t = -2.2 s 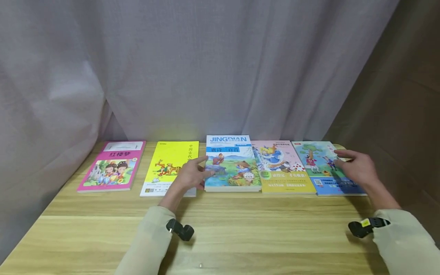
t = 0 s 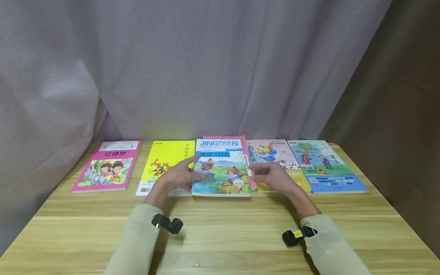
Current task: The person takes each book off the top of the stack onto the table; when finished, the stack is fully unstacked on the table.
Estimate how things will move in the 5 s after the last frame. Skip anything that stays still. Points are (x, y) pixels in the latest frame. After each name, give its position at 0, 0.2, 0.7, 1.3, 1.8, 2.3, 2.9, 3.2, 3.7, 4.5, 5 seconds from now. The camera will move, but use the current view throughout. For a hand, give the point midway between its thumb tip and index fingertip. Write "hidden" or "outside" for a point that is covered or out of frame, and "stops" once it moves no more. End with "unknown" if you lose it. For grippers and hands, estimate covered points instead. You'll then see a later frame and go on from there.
blue and white JINGDIAN poetry book: (221, 166) (222, 165) (222, 167) (219, 166) (213, 163) (191, 158) (155, 160) (133, 166) (102, 194) (85, 227) (77, 242)
left hand: (211, 165) (209, 164) (209, 164) (206, 160) (198, 156) (174, 150) (136, 155) (112, 160) (75, 187) unknown

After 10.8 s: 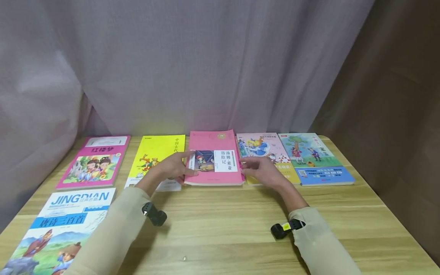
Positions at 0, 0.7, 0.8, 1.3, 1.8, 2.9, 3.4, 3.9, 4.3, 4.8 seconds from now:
pink Tom Sawyer book: (214, 158) (207, 162) (206, 163) (202, 166) (200, 166) (163, 181) (138, 211) (138, 234) (138, 243) (139, 245)
left hand: (204, 163) (197, 165) (196, 165) (190, 164) (187, 164) (144, 178) (115, 210) (113, 235) (114, 244) (118, 250)

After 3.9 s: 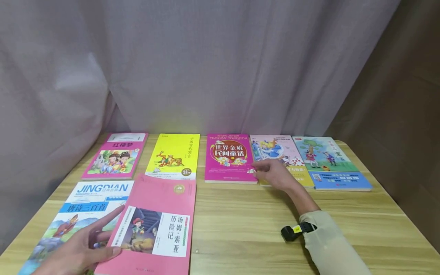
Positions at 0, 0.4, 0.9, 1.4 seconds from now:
pink Tom Sawyer book: (154, 225) (154, 234) (154, 236) hidden
left hand: (132, 224) (131, 233) (134, 239) unknown

